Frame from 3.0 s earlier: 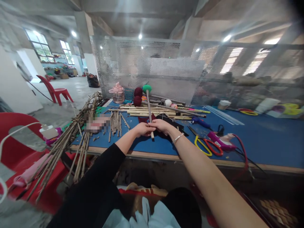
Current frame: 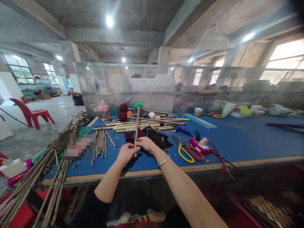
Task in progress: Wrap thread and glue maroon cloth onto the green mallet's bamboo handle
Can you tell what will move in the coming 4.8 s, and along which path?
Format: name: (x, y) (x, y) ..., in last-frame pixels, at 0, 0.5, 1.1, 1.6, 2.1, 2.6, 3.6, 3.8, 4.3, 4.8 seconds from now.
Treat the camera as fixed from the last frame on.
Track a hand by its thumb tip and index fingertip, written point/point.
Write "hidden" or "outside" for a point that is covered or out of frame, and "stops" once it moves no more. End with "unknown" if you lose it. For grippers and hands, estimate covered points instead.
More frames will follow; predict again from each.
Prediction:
left hand: (141, 147)/(138, 149) (141, 147)/(137, 149) (139, 144)/(136, 146) (139, 145)/(133, 146) (140, 140)/(138, 144) (143, 142)/(142, 144) (143, 146)/(141, 148) (141, 144)/(140, 146) (140, 146)/(139, 147) (139, 145)/(139, 148)
right hand: (134, 144)/(138, 145) (134, 144)/(138, 145) (135, 143)/(138, 144) (133, 142)/(138, 143) (135, 138)/(138, 140) (139, 137)/(139, 138) (136, 142)/(138, 142) stops

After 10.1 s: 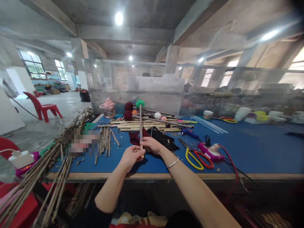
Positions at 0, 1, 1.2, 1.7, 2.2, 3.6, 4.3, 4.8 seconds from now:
scissors with yellow and red handles: (192, 155) (192, 155) (192, 155) (192, 155) (192, 155) (192, 155) (189, 150) (195, 144)
left hand: (146, 150)/(142, 151) (148, 151)/(144, 149) (147, 151)/(145, 147) (148, 149)/(143, 151) (146, 148)/(143, 151) (136, 135)/(134, 132) (140, 137)/(138, 133) (138, 136)/(137, 131)

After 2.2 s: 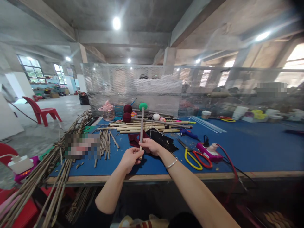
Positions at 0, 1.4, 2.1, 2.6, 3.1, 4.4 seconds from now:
green-headed mallet with bamboo handle: (142, 129) (135, 130) stops
scissors with yellow and red handles: (190, 155) (190, 155) (188, 151) (193, 144) (168, 124) (177, 132)
left hand: (145, 150)/(142, 153) (135, 137)/(133, 134) (139, 139)/(137, 135) (137, 138)/(136, 133) stops
right hand: (139, 144)/(142, 145) (159, 139)/(158, 134) (191, 155)/(193, 151) (192, 153)/(194, 145) (170, 131)/(169, 127) (176, 139)/(178, 134)

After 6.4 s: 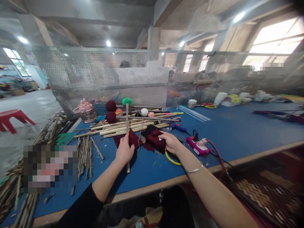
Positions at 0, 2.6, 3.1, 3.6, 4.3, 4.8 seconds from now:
green-headed mallet with bamboo handle: (127, 131) (139, 135) stops
scissors with yellow and red handles: (171, 157) (186, 189) (175, 189) (171, 196) (137, 181) (132, 185)
maroon cloth piece with white label: (155, 141) (147, 170) (147, 169) (144, 167) (115, 155) (115, 157)
left hand: (132, 144)/(128, 133) (140, 154)/(151, 155) (140, 153)/(152, 157) (135, 167)/(144, 165) (117, 156)/(133, 154) (120, 157)/(125, 161)
right hand: (158, 137)/(153, 133) (191, 192)/(182, 194) (173, 190)/(167, 196) (172, 191)/(161, 196) (135, 175)/(133, 184) (133, 178)/(127, 185)

